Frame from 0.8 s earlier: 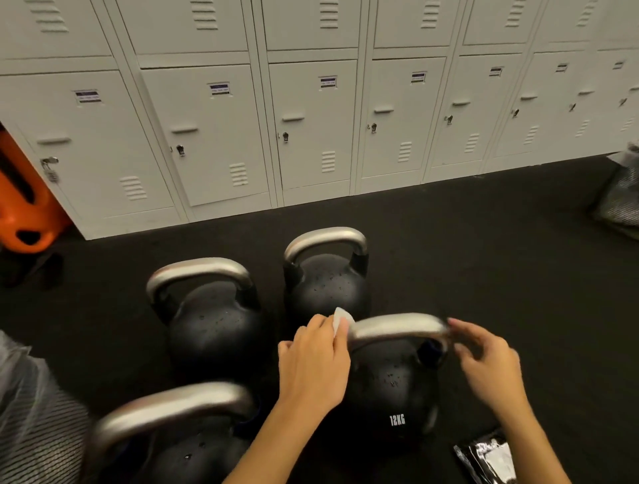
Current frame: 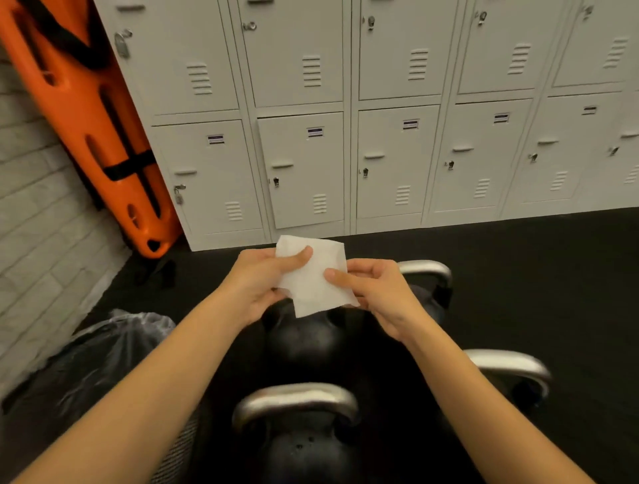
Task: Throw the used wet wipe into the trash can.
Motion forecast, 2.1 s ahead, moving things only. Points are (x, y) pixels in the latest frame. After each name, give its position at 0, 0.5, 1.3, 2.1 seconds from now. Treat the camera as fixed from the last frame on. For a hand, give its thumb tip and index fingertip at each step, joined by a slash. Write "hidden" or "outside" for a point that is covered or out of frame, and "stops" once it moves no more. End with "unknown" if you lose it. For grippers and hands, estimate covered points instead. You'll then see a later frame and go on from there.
white wet wipe: (313, 274) (234, 242) (96, 308) (68, 271)
left hand: (311, 254)/(304, 253) (207, 218)/(200, 219) (94, 296)/(89, 283) (51, 286)/(68, 259)
right hand: (329, 274)/(328, 267) (245, 224)/(250, 226) (117, 284)/(114, 274) (84, 263)/(77, 250)

